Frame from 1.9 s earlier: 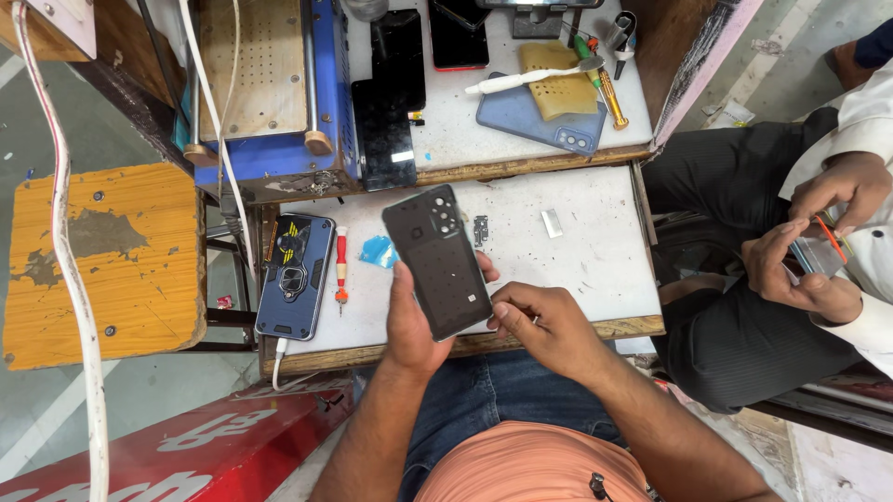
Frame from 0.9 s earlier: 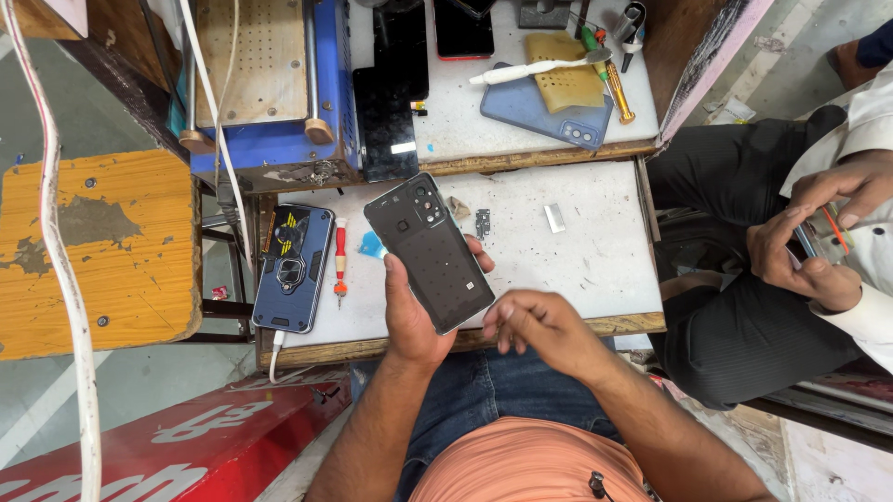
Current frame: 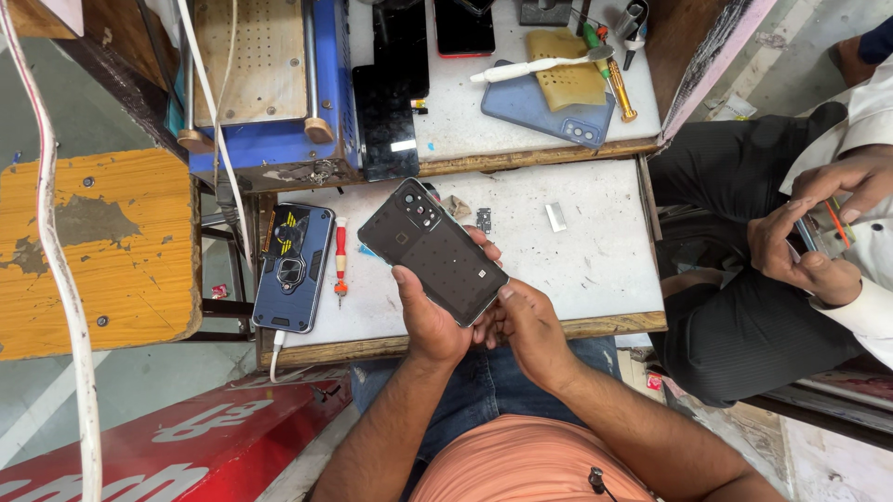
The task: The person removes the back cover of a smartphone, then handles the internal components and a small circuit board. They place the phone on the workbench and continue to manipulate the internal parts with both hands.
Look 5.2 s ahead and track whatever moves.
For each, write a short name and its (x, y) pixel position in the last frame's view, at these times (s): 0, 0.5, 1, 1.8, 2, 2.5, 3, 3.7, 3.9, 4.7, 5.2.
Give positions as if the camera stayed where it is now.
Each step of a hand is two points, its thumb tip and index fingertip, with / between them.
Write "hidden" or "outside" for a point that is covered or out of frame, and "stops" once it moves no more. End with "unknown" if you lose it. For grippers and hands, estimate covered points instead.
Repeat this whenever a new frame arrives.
left hand: (389, 272)/(446, 218) (387, 274)/(444, 219) (382, 279)/(440, 221) (384, 284)/(449, 230) (385, 283)/(448, 224) (384, 292)/(450, 239) (382, 291)/(451, 240) (385, 292)/(451, 239) (384, 289)/(448, 236) (393, 285)/(453, 240) (391, 286)/(452, 240)
right hand: (507, 287)/(482, 307) (492, 300)/(476, 307) (500, 302)/(479, 311) (492, 300)/(479, 321) (486, 308)/(475, 316) (488, 307)/(474, 319) (491, 301)/(474, 318) (483, 304)/(472, 317) (481, 311)/(472, 314) (493, 300)/(478, 316) (481, 316)/(471, 314)

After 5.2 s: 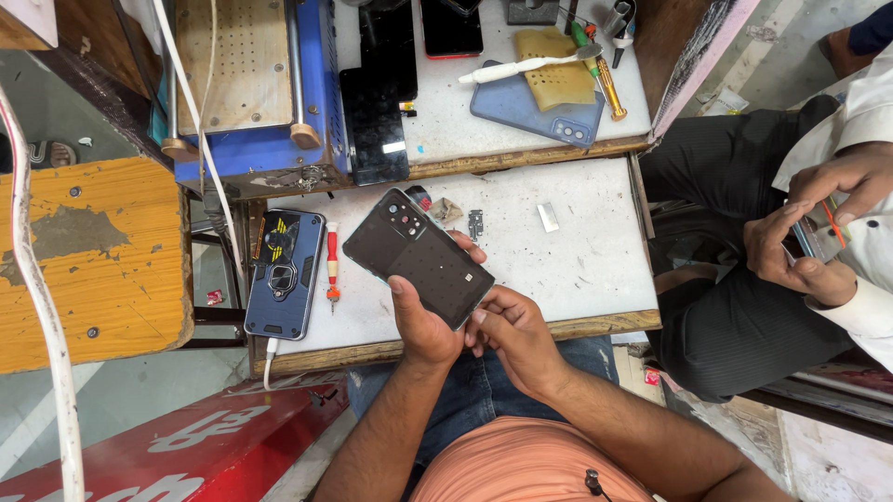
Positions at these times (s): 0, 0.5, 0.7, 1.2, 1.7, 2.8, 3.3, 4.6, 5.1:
left hand: (387, 285)/(447, 239) (394, 280)/(442, 235) (401, 277)/(442, 234) (413, 265)/(437, 230) (418, 262)/(439, 231) (432, 266)/(435, 232) (440, 270)/(453, 242) (434, 267)/(431, 234) (431, 268)/(428, 236)
right hand: (478, 314)/(467, 312) (483, 295)/(469, 303) (479, 296)/(467, 301) (483, 291)/(471, 299) (482, 290)/(466, 295) (502, 274)/(473, 295) (489, 288)/(481, 310) (490, 305)/(484, 302) (509, 271)/(518, 287)

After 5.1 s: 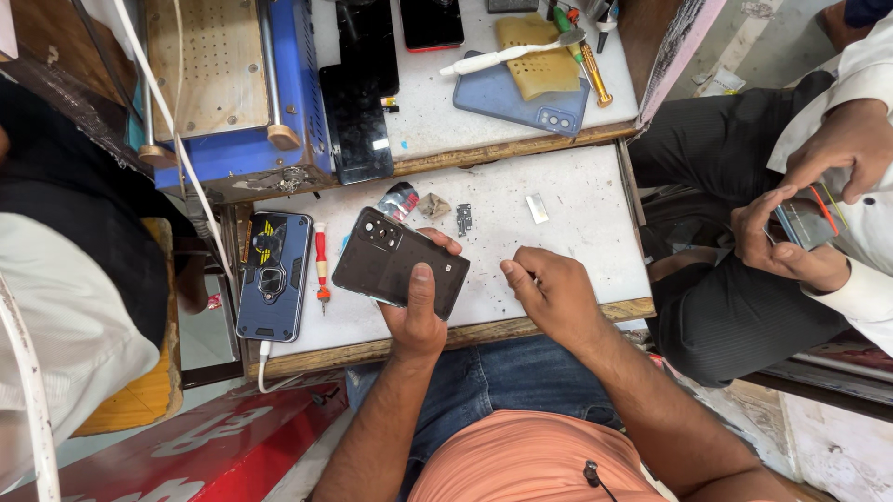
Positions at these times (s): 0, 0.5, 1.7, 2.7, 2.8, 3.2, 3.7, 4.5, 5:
black smartphone back cover: (400, 265) (396, 259) (380, 252) (409, 268) (409, 268) (309, 323) (371, 269) (408, 285) (420, 292)
left hand: (423, 266)/(420, 234) (415, 262)/(418, 230) (382, 261)/(400, 221) (433, 275)/(430, 234) (432, 274)/(427, 233) (355, 330)/(341, 269) (373, 286)/(381, 231) (437, 293)/(426, 247) (457, 294)/(451, 252)
right hand: (503, 264)/(513, 280) (577, 226)/(555, 237) (465, 286)/(458, 283) (469, 290)/(469, 302) (471, 293)/(469, 304) (887, 169)/(860, 159) (472, 292)/(459, 271) (467, 287)/(460, 297) (466, 283)/(465, 291)

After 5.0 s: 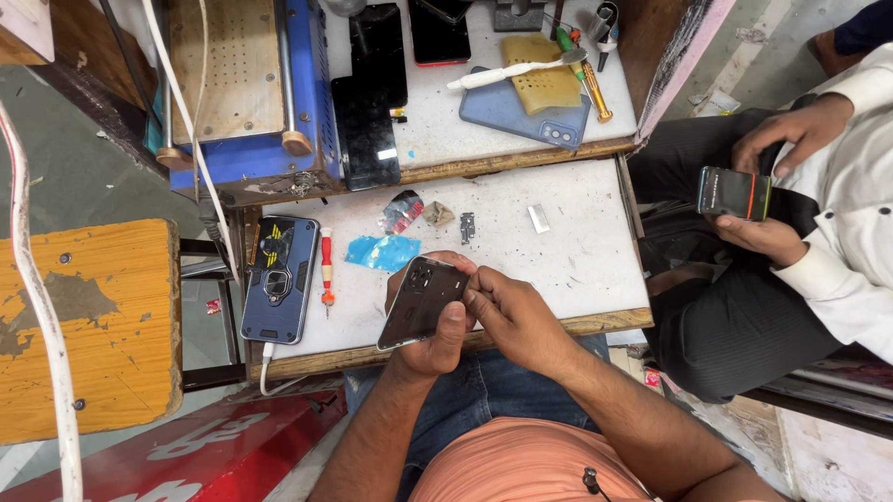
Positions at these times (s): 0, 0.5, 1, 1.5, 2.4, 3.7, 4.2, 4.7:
black smartphone back cover: (423, 301) (392, 287) (387, 266) (417, 257) (399, 264) (415, 254) (424, 258) (449, 270)
left hand: (460, 304)/(454, 262) (423, 292)/(413, 251) (396, 270)/(408, 237) (440, 266)/(442, 244) (425, 270)/(424, 244) (364, 264)/(437, 232) (381, 265)/(451, 239) (394, 256)/(477, 247)
right hand: (467, 294)/(467, 301) (473, 300)/(470, 306) (472, 281)/(470, 275) (469, 285)/(472, 277) (471, 265)/(474, 272) (476, 280)/(476, 279) (482, 283)/(491, 281) (482, 259)/(479, 207)

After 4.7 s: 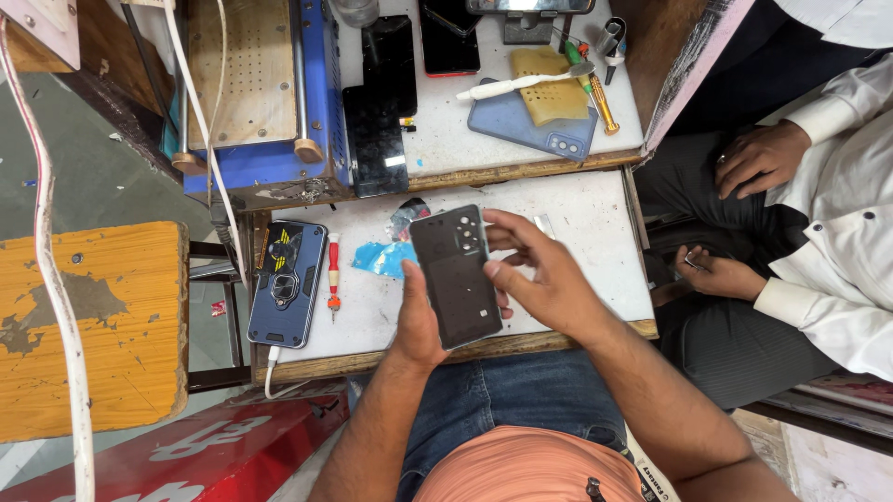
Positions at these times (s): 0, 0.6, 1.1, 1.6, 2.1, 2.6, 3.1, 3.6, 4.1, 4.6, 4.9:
black smartphone back cover: (456, 278) (483, 290) stops
left hand: (402, 262)/(485, 256) (449, 270)/(509, 279) (451, 267)/(502, 271) (452, 266)/(503, 272) (450, 266)/(504, 270) (453, 263)/(505, 280) stops
right hand: (489, 268)/(488, 216) (477, 262)/(473, 231) (472, 259)/(476, 229) (473, 262)/(476, 231) (477, 266)/(473, 222) (473, 260)/(472, 223) (474, 257)/(471, 221) (473, 260)/(472, 222) (478, 257)/(472, 214) (476, 256)/(474, 221) (474, 249)/(467, 218)

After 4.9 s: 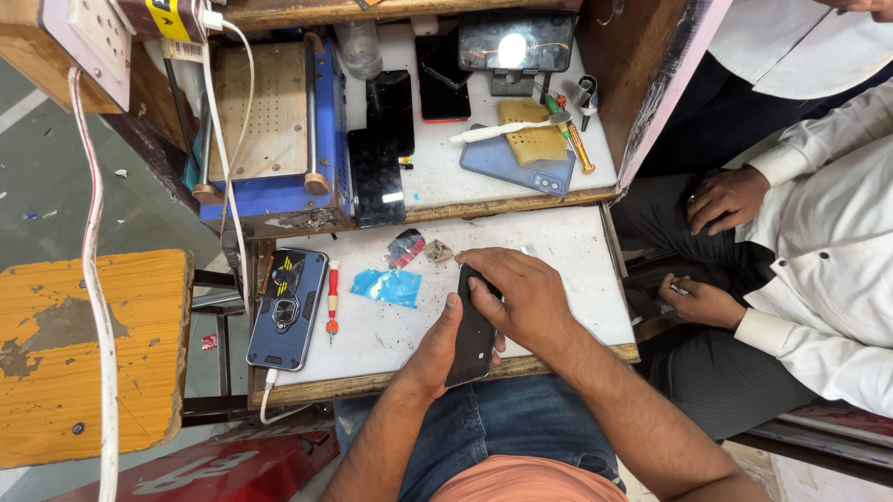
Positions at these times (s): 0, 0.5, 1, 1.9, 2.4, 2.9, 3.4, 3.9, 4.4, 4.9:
black smartphone back cover: (473, 323) (475, 320) (474, 319) (476, 319) (477, 316) (467, 308) (466, 303) (466, 309) (465, 290) (455, 294)
left hand: (448, 293)/(499, 311) (448, 288)/(500, 307) (448, 290)/(497, 305) (452, 285)/(495, 300) (454, 281)/(497, 297) (440, 271)/(485, 291) (451, 271)/(487, 294) (453, 280)/(488, 294) (435, 257)/(489, 273) (423, 262)/(480, 273)
right hand: (468, 284)/(462, 255) (473, 282)/(463, 252) (475, 277)/(469, 247) (471, 294)/(470, 282) (471, 290)/(472, 278) (464, 283)/(466, 265) (469, 276)/(471, 262) (479, 282)/(485, 271) (503, 263)/(509, 259) (488, 267)/(483, 241)

